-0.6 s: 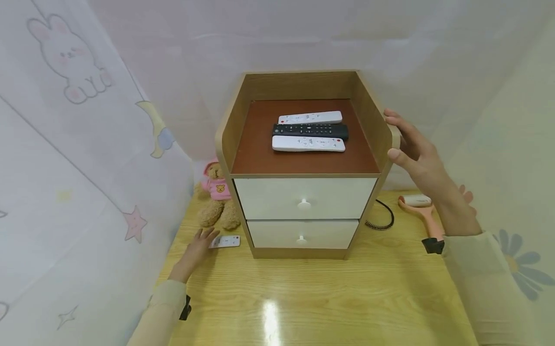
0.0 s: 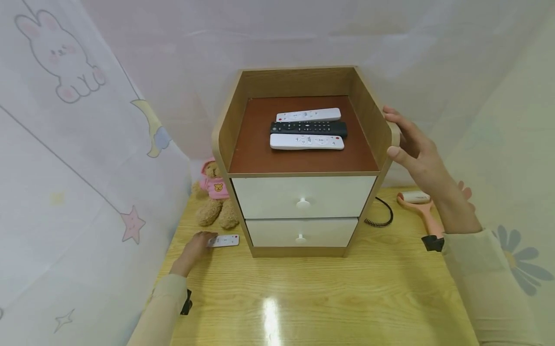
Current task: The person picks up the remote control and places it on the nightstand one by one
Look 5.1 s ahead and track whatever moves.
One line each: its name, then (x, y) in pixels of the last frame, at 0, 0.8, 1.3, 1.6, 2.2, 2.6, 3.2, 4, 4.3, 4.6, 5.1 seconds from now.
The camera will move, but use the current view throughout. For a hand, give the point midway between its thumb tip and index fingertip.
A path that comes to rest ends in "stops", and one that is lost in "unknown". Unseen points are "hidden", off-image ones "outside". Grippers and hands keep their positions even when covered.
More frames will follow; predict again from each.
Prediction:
white remote control: (220, 240) (220, 241) (218, 243) (216, 240) (206, 225) (198, 213) (179, 193) (169, 162) (171, 148) (187, 136) (218, 124)
left hand: (207, 242) (204, 243) (201, 246) (199, 245) (189, 233) (181, 223) (163, 206) (147, 175) (148, 160) (162, 147) (191, 133)

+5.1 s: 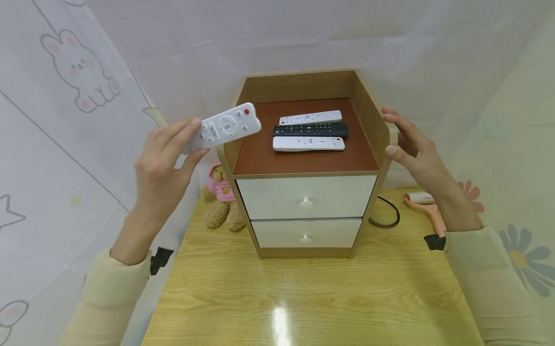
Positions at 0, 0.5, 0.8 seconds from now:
white remote control: (220, 128) (247, 122) (264, 124)
left hand: (197, 137) (221, 129) (234, 129)

